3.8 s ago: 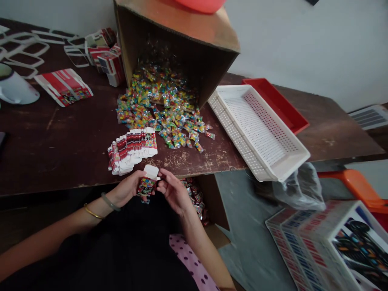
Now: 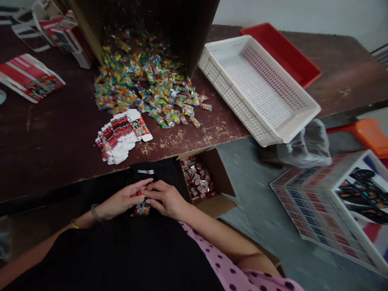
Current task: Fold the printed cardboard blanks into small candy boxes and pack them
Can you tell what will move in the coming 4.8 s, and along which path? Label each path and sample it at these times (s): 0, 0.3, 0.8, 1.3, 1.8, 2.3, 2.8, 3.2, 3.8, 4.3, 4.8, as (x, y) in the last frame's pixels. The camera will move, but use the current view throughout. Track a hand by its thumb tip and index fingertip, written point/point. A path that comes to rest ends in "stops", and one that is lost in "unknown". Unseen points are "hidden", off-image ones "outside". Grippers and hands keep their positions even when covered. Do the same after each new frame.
small printed candy box: (142, 205) (137, 204) (146, 157) (154, 165) (147, 164) (145, 170) (142, 167) (144, 169) (143, 165) hidden hidden
small printed candy box: (141, 127) (141, 127) (141, 127) (141, 127) (141, 127) (141, 127) (141, 127) (141, 127) (141, 127) (141, 127) (133, 160)
wrapped colorful candy: (195, 122) (195, 122) (180, 149) (164, 144) hidden hidden hidden hidden hidden hidden hidden
left hand: (147, 198)/(155, 180) (136, 203)/(151, 193) (147, 163)/(149, 159) (159, 172)/(159, 162) (155, 170)/(156, 158) (147, 158)/(155, 166) (143, 154)/(152, 166) (148, 160)/(155, 161) (149, 166)/(153, 164) (144, 161)/(151, 158) (129, 153)/(139, 148)
right hand: (147, 202)/(139, 195) (182, 139)/(178, 133) (179, 160)/(175, 156) (167, 137)/(162, 138) (152, 153)/(149, 153) (154, 160)/(154, 158) (147, 161)/(142, 158) (150, 160)/(148, 158) (148, 154)/(144, 155) (165, 154)/(161, 148) (143, 167)/(139, 163)

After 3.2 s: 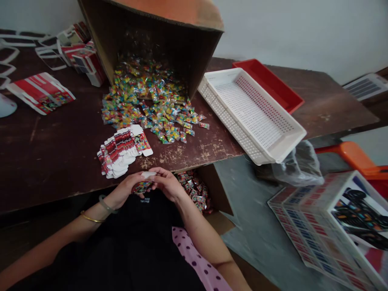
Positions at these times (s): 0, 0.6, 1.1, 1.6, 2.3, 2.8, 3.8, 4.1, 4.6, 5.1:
small printed candy box: (141, 141) (141, 141) (141, 141) (133, 175) (144, 195) (149, 219) (135, 219) (136, 192) (153, 182) (143, 184)
left hand: (147, 176)/(154, 177) (148, 183)/(152, 180) (144, 177)/(151, 174) (130, 169)/(139, 163) (152, 189)/(147, 191) (150, 212)/(153, 213) (134, 216)/(148, 206) (136, 195)/(143, 188) (155, 190)/(159, 176) (142, 170)/(152, 179)
right hand: (150, 176)/(148, 173) (149, 170)/(144, 171) (164, 171)/(161, 165) (143, 183)/(139, 179) (151, 187)/(150, 186) (157, 211)/(155, 204) (185, 144)/(182, 138) (187, 156)/(192, 144) (163, 172)/(161, 171) (154, 174)/(149, 172)

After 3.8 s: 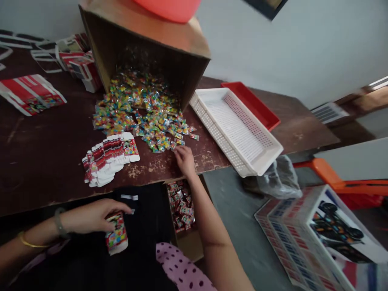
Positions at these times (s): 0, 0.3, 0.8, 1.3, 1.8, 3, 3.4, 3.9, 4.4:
small printed candy box: (116, 232) (120, 201) (140, 191) (128, 193) (129, 192) hidden hidden hidden hidden
small printed candy box: (130, 147) (130, 147) (130, 147) (130, 147) (130, 147) (128, 147) (120, 202) (131, 203) (132, 230)
left hand: (115, 228)/(132, 216) (120, 204)/(128, 198) (141, 199)/(147, 184) (129, 178)/(139, 187) (133, 185)/(142, 186) (117, 177)/(129, 176) (134, 198)/(133, 196) (139, 195)/(135, 192) (136, 219)/(139, 213)
right hand: (174, 153)/(172, 147) (177, 165)/(181, 154) (150, 180)/(148, 179) (141, 183)/(136, 180) (136, 185)/(129, 181) (135, 166)/(130, 164) (122, 194)/(123, 188) (140, 194)/(142, 184) (135, 225)/(134, 217)

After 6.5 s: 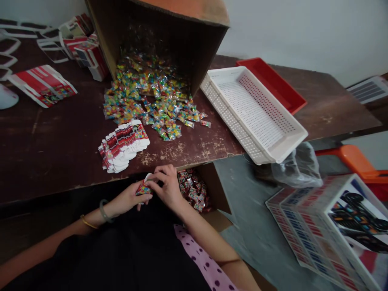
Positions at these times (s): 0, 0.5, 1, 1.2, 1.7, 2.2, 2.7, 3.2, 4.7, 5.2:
small printed candy box: (141, 133) (141, 133) (141, 133) (141, 133) (137, 133) (128, 176) (143, 193) (157, 188) (121, 212) (154, 174)
wrapped colorful candy: (206, 124) (206, 124) (206, 124) (206, 124) (206, 124) (206, 124) (206, 124) (206, 124) (203, 124) (167, 170)
left hand: (153, 195)/(152, 190) (150, 186)/(156, 185) (150, 182)/(155, 182) (157, 187)/(163, 183) (143, 175)/(149, 173) (135, 166)/(143, 163) (153, 200)/(152, 195) (154, 191)/(154, 174) (116, 210)/(120, 204) (158, 180)/(159, 172)
right hand: (147, 182)/(148, 180) (148, 188)/(147, 183) (150, 176)/(144, 172) (162, 182)/(155, 177) (144, 145)/(138, 131) (142, 183)/(136, 176) (142, 193)/(142, 190) (166, 180)/(165, 174) (199, 129)/(202, 121) (169, 171)/(166, 165)

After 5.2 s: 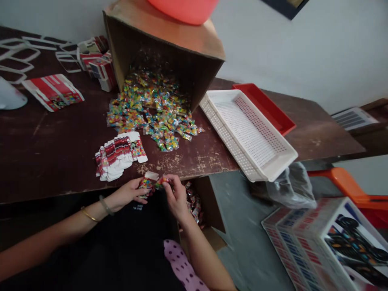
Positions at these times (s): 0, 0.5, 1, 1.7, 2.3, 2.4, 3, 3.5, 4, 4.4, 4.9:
small printed candy box: (149, 184) (142, 188) (143, 189) (138, 189) hidden hidden hidden hidden hidden hidden hidden
small printed candy box: (138, 148) (138, 148) (138, 148) (138, 148) (137, 147) (132, 158) (133, 197) (144, 200) (126, 224) (126, 228) (120, 217)
left hand: (152, 190)/(154, 183) (143, 177)/(151, 185) (147, 185)/(151, 185) (144, 188)/(151, 184) (131, 178)/(137, 178) (126, 172)/(136, 172) (142, 200)/(143, 198) (142, 202)/(146, 187) (131, 209)/(136, 198) (129, 222)/(139, 199) (115, 219)/(122, 207)
right hand: (164, 182)/(162, 175) (148, 183)/(145, 181) (145, 187)/(143, 183) (144, 185)/(140, 177) (143, 158)/(138, 156) (139, 172)/(134, 168) (134, 193)/(137, 193) (156, 189)/(150, 192) (129, 213)/(122, 209) (128, 226)/(121, 218) (184, 142)/(184, 135)

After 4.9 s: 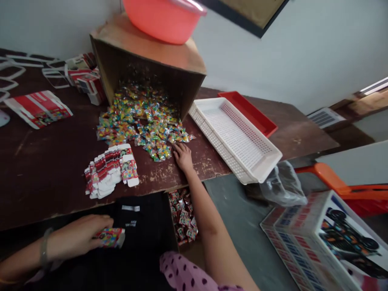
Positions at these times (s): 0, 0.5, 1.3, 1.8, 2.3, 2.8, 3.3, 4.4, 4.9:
small printed candy box: (111, 237) (140, 204) (128, 213) (131, 207) (125, 209) hidden hidden hidden hidden
small printed candy box: (129, 171) (129, 171) (129, 171) (129, 171) (129, 171) (126, 167) (116, 211) (124, 248) (122, 251)
wrapped colorful candy: (176, 145) (156, 192) hidden hidden hidden hidden hidden hidden hidden
left hand: (106, 240)/(112, 226) (146, 210)/(149, 200) (133, 200)/(140, 205) (134, 206)/(140, 199) (134, 204)/(141, 200) (124, 199)/(126, 202) (127, 208)/(127, 206) (131, 229)/(134, 215) (127, 241)/(137, 216)
right hand: (176, 151)/(175, 144) (149, 193)/(151, 192) (141, 204)/(139, 196) (132, 205)/(127, 200) (131, 204)/(127, 193) (133, 185)/(130, 175) (117, 202)/(121, 195) (131, 231)/(127, 229) (128, 242)/(122, 235)

